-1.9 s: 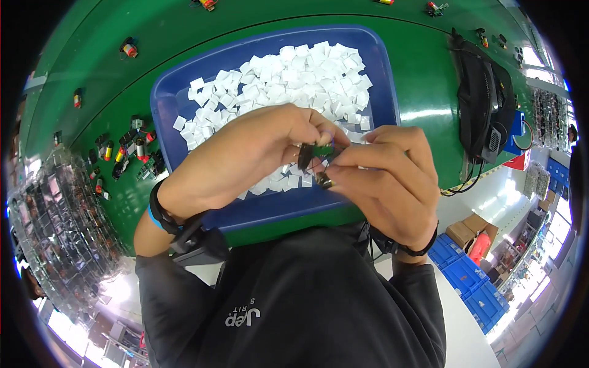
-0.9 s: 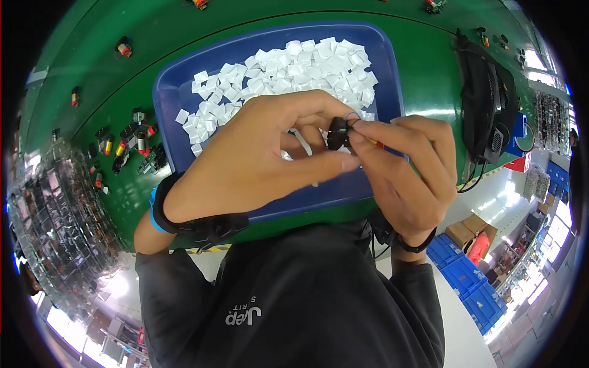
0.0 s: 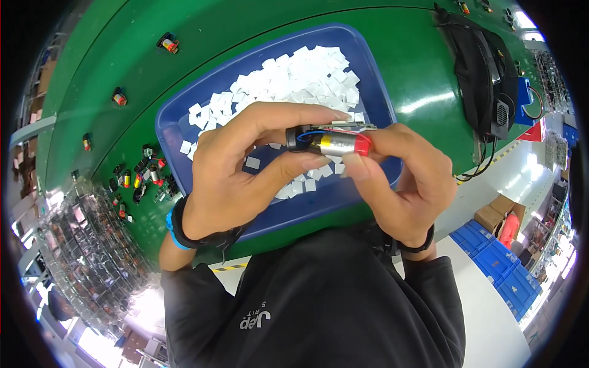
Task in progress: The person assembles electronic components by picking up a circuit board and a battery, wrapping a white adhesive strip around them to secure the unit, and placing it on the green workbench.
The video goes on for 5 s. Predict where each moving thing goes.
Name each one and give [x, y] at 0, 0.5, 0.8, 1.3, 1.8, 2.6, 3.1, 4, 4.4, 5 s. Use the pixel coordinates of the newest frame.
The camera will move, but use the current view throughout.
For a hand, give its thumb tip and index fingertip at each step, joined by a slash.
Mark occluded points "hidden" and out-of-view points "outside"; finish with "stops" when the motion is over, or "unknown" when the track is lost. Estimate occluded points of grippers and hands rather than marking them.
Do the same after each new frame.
battery and circuit board assembly: [331, 141] [345, 151] [332, 143] [327, 152] [318, 139] [192, 27] stops
battery and circuit board assembly: hidden hidden hidden hidden hidden outside outside [324, 118] [319, 121] [319, 117]
left hand: [317, 164]/[316, 114] [316, 170]/[325, 127] [310, 160]/[316, 119] [312, 166]/[312, 124] [301, 153]/[302, 118] outside outside [286, 150]/[300, 137] [295, 163]/[299, 118] [292, 148]/[296, 121]
right hand: [343, 165]/[360, 147] [350, 157]/[363, 175] [332, 152]/[337, 150] [335, 162]/[336, 151] [330, 147]/[321, 140] [279, 304]/[269, 327] [395, 354]/[389, 361] [326, 152]/[328, 136] [336, 150]/[346, 139] [337, 150]/[344, 130]

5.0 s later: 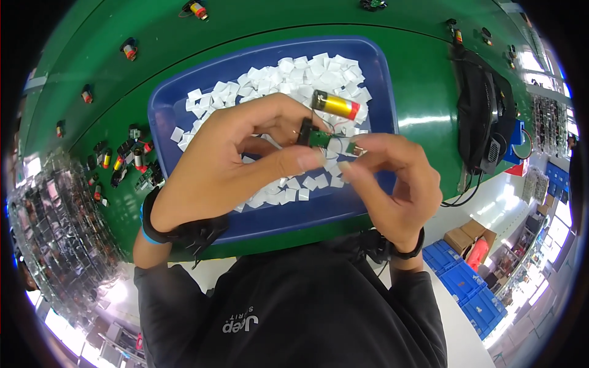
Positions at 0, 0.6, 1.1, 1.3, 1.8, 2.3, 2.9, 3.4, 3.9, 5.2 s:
battery and circuit board assembly: [329, 127] [318, 130] [321, 130] [323, 144] [320, 159] [316, 161] [325, 142] [332, 164] [335, 127] outside
battery and circuit board assembly: [373, 4] [373, 4] [373, 4] [373, 4] [373, 4] [373, 4] [373, 4] [373, 4] [373, 4] [339, 148]
left hand: [308, 158]/[313, 129] [305, 168]/[302, 136] [305, 155]/[302, 134] [300, 137]/[302, 133] [289, 160]/[300, 148] [299, 171]/[326, 141] [310, 163]/[317, 108] [312, 177]/[327, 139] [334, 139]/[351, 111] [325, 169]/[319, 156]
right hand: [347, 165]/[361, 148] [340, 163]/[351, 153] [347, 164]/[361, 157] [362, 150]/[378, 125] [325, 174]/[336, 155] [337, 176]/[338, 166] [341, 174]/[377, 147] [336, 180]/[347, 158] [345, 155]/[341, 124] [342, 177]/[351, 162]

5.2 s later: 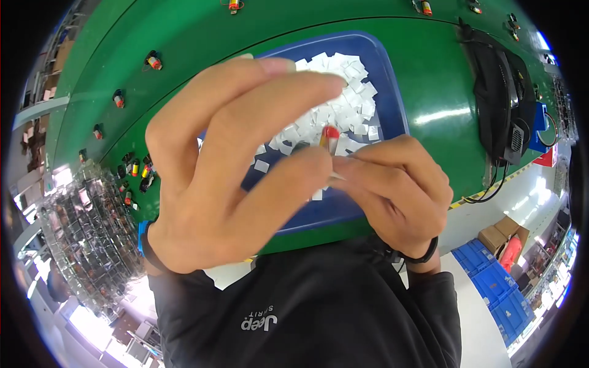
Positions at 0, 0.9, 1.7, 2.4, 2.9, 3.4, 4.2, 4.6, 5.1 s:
battery and circuit board assembly: [327, 147] [329, 135] [327, 123] [330, 166] [326, 175] [329, 145] [320, 148] [323, 151] [331, 154]
left hand: [315, 169]/[297, 157] [307, 160]/[313, 136] [299, 157]/[306, 129] [302, 189]/[313, 162] [305, 189]/[321, 151] [314, 173]/[327, 133] [312, 182]/[309, 122] [317, 173]/[315, 127] [312, 168]/[315, 130]
right hand: [340, 176]/[340, 161] [342, 156]/[348, 146] [357, 134]/[367, 117] [341, 180]/[346, 149] [341, 183]/[348, 188] [347, 155]/[340, 148] [331, 174]/[352, 147] [331, 177]/[348, 148] [335, 172]/[342, 146]

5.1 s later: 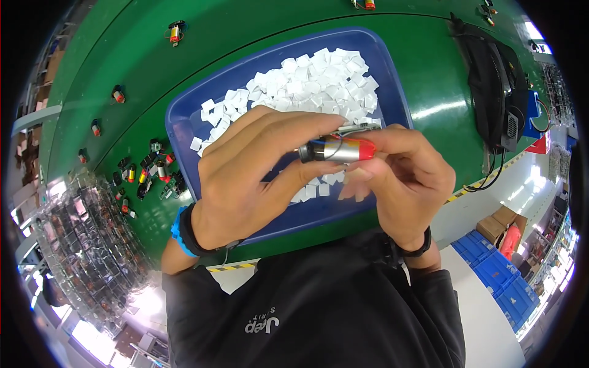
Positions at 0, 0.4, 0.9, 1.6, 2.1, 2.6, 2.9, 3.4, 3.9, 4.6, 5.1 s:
battery and circuit board assembly: [339, 147] [340, 145] [334, 146] [332, 181] [339, 187] [329, 197] [326, 187] [344, 179] [219, 20] stops
battery and circuit board assembly: [364, 4] [364, 4] [364, 4] [364, 4] [364, 4] [364, 4] [364, 4] [364, 4] [364, 4] [395, 87] [376, 123]
left hand: [325, 160]/[330, 119] [322, 170]/[325, 123] [323, 163]/[329, 125] [336, 199]/[339, 175] [343, 209]/[340, 186] [335, 220]/[331, 199] [334, 207]/[338, 178] [367, 182]/[366, 180] [265, 2]/outside [356, 90]/[350, 58] [351, 155]/[356, 106]
right hand: [350, 162]/[355, 135] [347, 161]/[358, 142] [342, 164]/[370, 131] [354, 196]/[333, 169] [357, 201]/[337, 172] [352, 211]/[326, 183] [353, 204]/[331, 177] [360, 202]/[360, 155] [373, 183]/[373, 144] [375, 130]/[377, 104] [372, 139]/[373, 124]

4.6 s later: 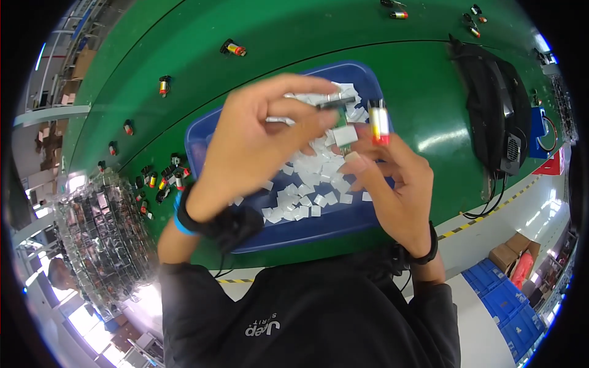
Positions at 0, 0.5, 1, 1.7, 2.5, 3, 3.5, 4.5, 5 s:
battery and circuit board assembly: [357, 120] [340, 153] [319, 160] [306, 144] [317, 174] [323, 175] [332, 159] [335, 162] [230, 76]
left hand: [329, 123]/[330, 93] [326, 180]/[333, 137] [318, 172]/[305, 161] [307, 156]/[303, 144] [308, 173]/[319, 161] [315, 186]/[338, 160] [327, 182]/[341, 145] [322, 177]/[333, 141] [245, 75]/[242, 78]
right hand: [347, 158]/[352, 135] [349, 166]/[352, 152] [330, 178]/[335, 154] [358, 173]/[361, 139] [344, 184]/[341, 171] [348, 192]/[342, 179] [346, 168]/[350, 148] [350, 168]/[348, 160] [352, 164]/[345, 144]

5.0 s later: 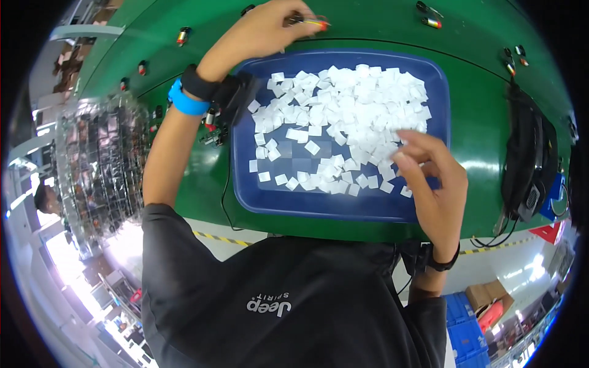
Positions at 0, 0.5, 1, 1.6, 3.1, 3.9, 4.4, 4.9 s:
battery and circuit board assembly: [308, 22] [279, 25] stops
battery and circuit board assembly: [211, 118] [207, 113] [391, 136] [416, 152] [403, 149] [401, 160] [401, 167] [409, 178]
left hand: [312, 30]/[306, 33] [196, 114]/[194, 100] [370, 125]/[371, 108] [381, 162]/[408, 131] [383, 179]/[389, 127] [382, 171]/[391, 145] [386, 183]/[393, 167] [389, 176]/[394, 170]
right hand: [406, 154]/[404, 133] [424, 160]/[423, 152] [381, 172]/[398, 129] [401, 169]/[410, 138] [411, 171]/[422, 165] [405, 175]/[420, 148] [405, 180]/[426, 161] [399, 185]/[422, 170]

